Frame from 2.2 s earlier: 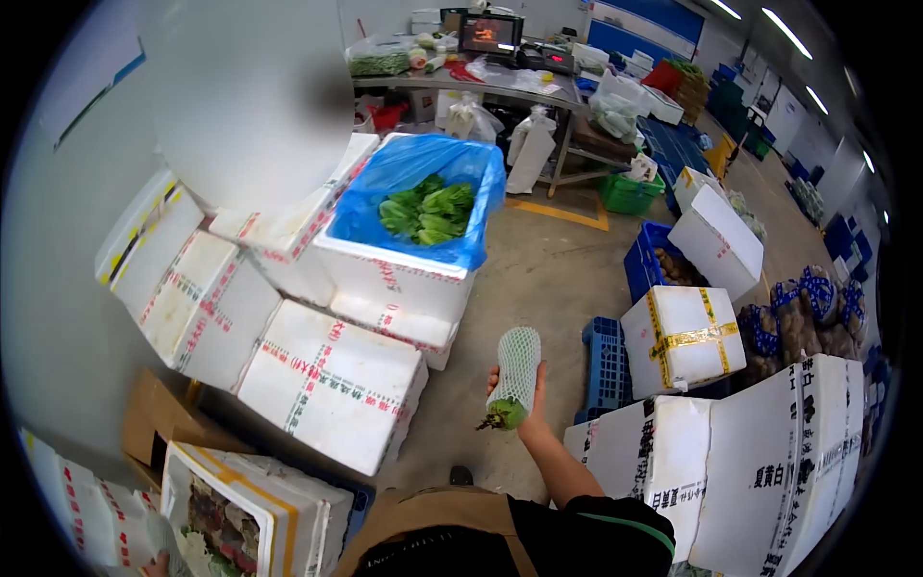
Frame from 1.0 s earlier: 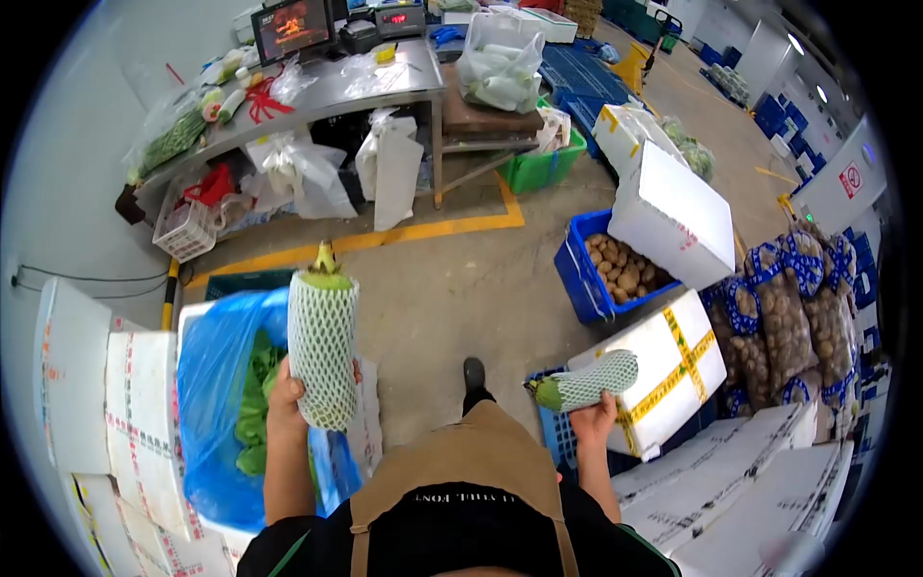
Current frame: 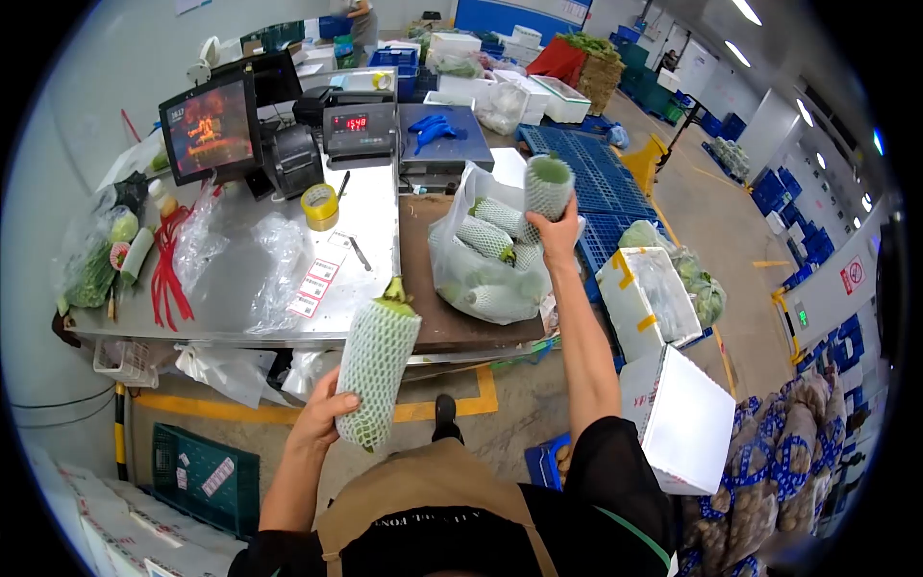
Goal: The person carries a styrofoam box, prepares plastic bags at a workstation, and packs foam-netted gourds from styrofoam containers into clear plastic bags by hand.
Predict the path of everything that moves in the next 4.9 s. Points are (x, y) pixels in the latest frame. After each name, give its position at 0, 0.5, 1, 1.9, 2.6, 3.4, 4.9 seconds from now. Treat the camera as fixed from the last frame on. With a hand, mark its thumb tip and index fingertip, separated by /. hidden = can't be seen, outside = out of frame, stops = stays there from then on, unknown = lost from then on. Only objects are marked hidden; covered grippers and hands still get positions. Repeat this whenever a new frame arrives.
green gourd in white foam net: (548, 189) (512, 240) (486, 276) (486, 276) (486, 276) hidden hidden
green gourd in white foam net: (375, 371) (504, 246) (512, 244) (493, 244) (493, 244) hidden hidden
clear plastic bag of netted gourds: (490, 252) (490, 252) (507, 238) (486, 225) (499, 233) (528, 223) (490, 236)
left hand: (356, 399)/(374, 364) (505, 248)/(497, 239) (496, 249)/(519, 226) (454, 231)/(452, 216) (454, 194)/(458, 205) (517, 204)/(526, 208) (482, 220)/(486, 221)
right hand: (530, 219)/(560, 188) (512, 275)/(511, 252) (560, 250)/(561, 249) (530, 247)/(527, 220) (565, 243)/(560, 250) (532, 200)/(531, 191) (526, 247)/(523, 256)

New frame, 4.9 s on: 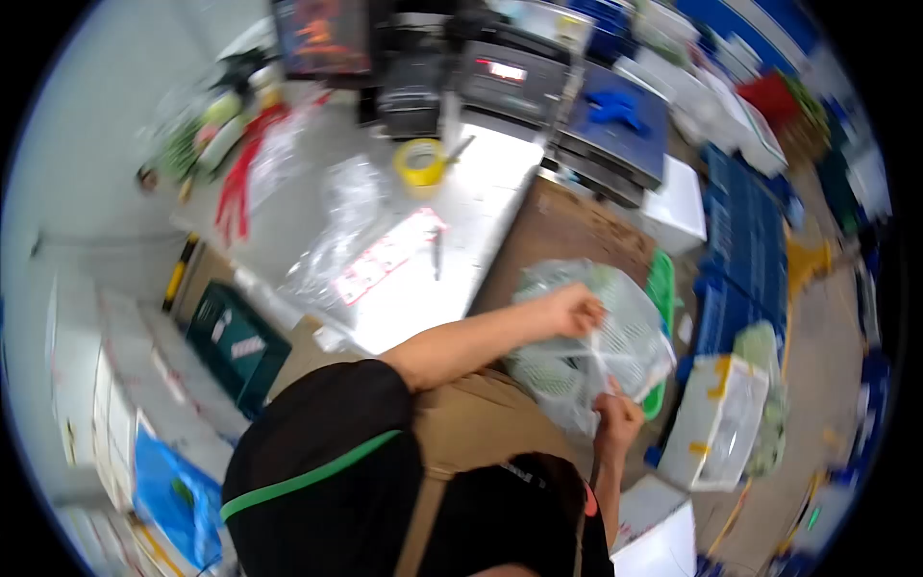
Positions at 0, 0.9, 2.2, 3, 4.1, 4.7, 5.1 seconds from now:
clear plastic bag of netted gourds: (588, 339) (580, 324) (567, 323) (590, 348) (590, 348) (590, 348) (601, 357)
strip of red-bordered barcode labels: (387, 255) (387, 255) (392, 252) (483, 318) (443, 341) (404, 272) (404, 272)
single red-bordered barcode sticker: (427, 224) (427, 224) (427, 223) (500, 299) (633, 370) (665, 355) (654, 351)
left hand: (596, 303)/(600, 309) (596, 331)/(605, 323) (406, 239)/(393, 219) (467, 333)/(470, 323) (467, 351)/(481, 327) (528, 354)/(534, 332) (583, 364)/(623, 326)
right hand: (611, 398)/(601, 404) (603, 345)/(602, 344) (536, 355)/(537, 337) (482, 335)/(489, 318) (657, 393)/(654, 391) (679, 375)/(685, 364) (659, 395)/(669, 375)

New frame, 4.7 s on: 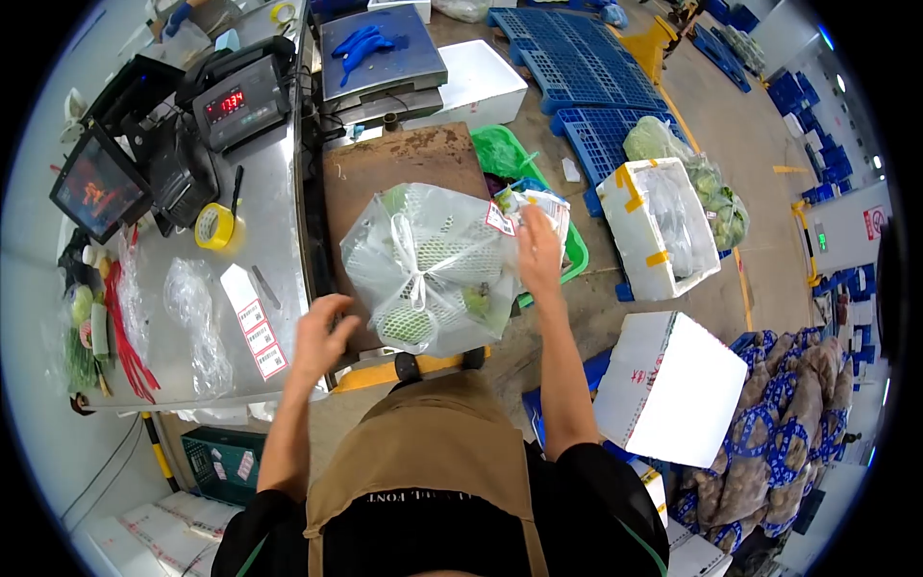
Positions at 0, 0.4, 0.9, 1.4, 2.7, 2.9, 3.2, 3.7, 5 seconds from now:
clear plastic bag of netted gourds: (428, 268) (454, 263) (457, 267) (445, 267) (625, 94) stops
single red-bordered barcode sticker: (502, 219) (515, 219) (501, 219) (488, 225) hidden hidden hidden (634, 84) (634, 84)
left hand: (351, 319)/(343, 299) (416, 288)/(418, 232) (428, 263)/(417, 272) (406, 235)/(406, 248) (633, 94)/(630, 92) (634, 103)/(632, 102) (646, 106)/(647, 106) (591, 177)/(586, 181) (606, 298)/(608, 304)
right hand: (522, 229)/(524, 213) (533, 256)/(530, 232) (598, 294)/(596, 290) (615, 272)/(609, 266) (648, 144)/(639, 152) (677, 188)/(673, 196) (674, 219)/(670, 228) (650, 172)/(645, 175) (634, 137)/(629, 138)

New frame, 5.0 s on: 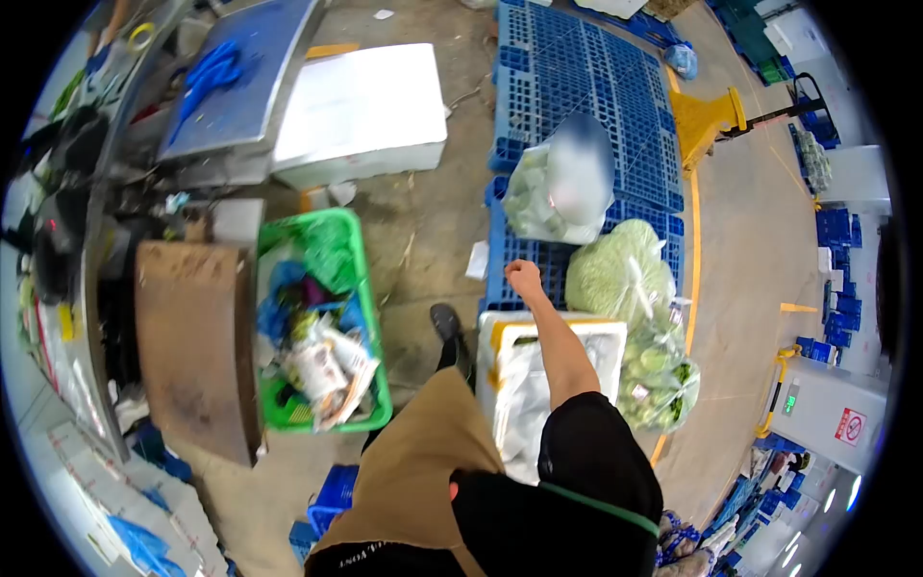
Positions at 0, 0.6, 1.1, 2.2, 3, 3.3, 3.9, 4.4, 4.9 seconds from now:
left hand: (350, 502)/(352, 506) (370, 490)/(374, 493) (372, 484)/(372, 484) (353, 516)/(352, 512) (258, 511)/(265, 510) (211, 522)/(213, 520) (181, 509)/(183, 507) (143, 458)/(144, 453) (143, 415)/(144, 412)
right hand: (515, 274)/(509, 272) (592, 215)/(592, 220) (495, 327)/(491, 332) (319, 437)/(313, 432) (301, 458)/(301, 457) (231, 475)/(234, 473) (131, 481)/(131, 478) (114, 472)/(111, 468) (116, 467)/(113, 463)

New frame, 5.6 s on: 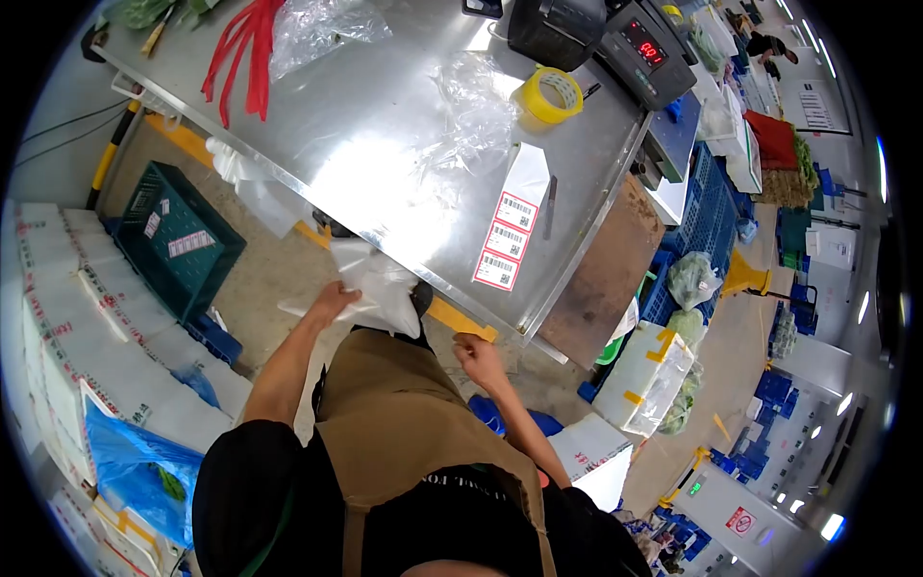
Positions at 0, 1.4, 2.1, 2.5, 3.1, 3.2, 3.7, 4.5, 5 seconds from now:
empty translucent plastic bag: (372, 293) (385, 323) (382, 318) (402, 321) (402, 354) (405, 363) (406, 368) (397, 371) (380, 356)
left hand: (361, 293)/(357, 290) (365, 345)/(358, 332) (350, 342)/(339, 340) (370, 355)/(361, 356) (400, 351)/(394, 356) (401, 355)/(394, 360) (395, 369)/(382, 378) (385, 405)/(372, 409) (372, 414)/(362, 417)
right hand: (454, 350)/(457, 337) (399, 346)/(402, 353) (391, 343)/(392, 351) (387, 345)/(386, 353) (390, 379)/(394, 380) (393, 382)/(402, 388) (428, 399)/(433, 398) (406, 340)/(409, 312) (387, 305)/(392, 282)

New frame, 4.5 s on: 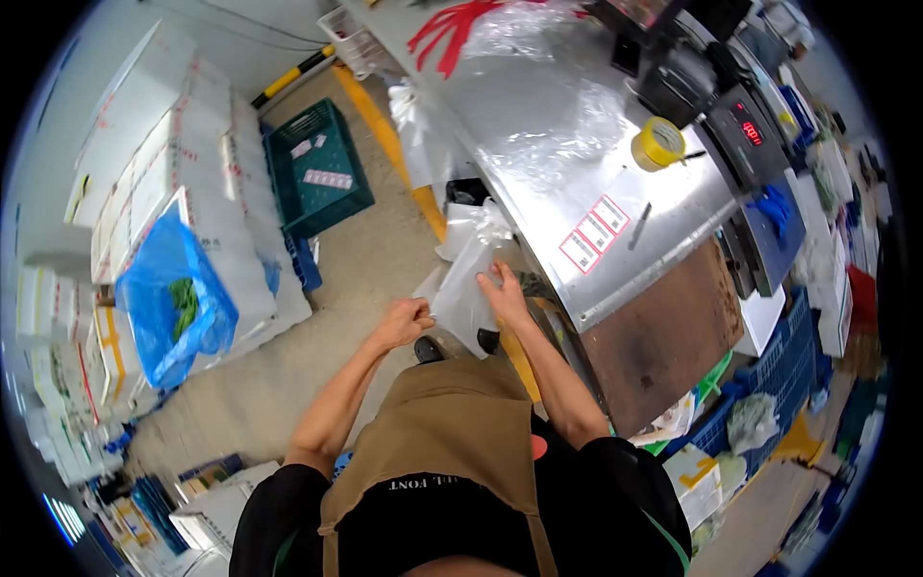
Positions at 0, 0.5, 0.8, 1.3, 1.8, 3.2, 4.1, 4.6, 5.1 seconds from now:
empty translucent plastic bag: (459, 300) (449, 294) (449, 284) (437, 312) (417, 338) (190, 473) (158, 469) (155, 458) (142, 453)
left hand: (431, 323)/(418, 319) (412, 338)/(401, 337) (429, 325)/(422, 321) (469, 317)/(466, 301) (410, 364)/(413, 371) (177, 472)/(181, 471) (150, 462)/(155, 460) (148, 452)/(152, 450) (134, 444)/(138, 444)
right hand: (480, 275)/(494, 261) (476, 256)/(490, 246) (476, 249)/(483, 238) (487, 292)/(493, 298) (406, 394)/(407, 388) (194, 452)/(193, 448) (157, 456)/(159, 455) (153, 453)/(154, 452) (137, 445)/(137, 443)

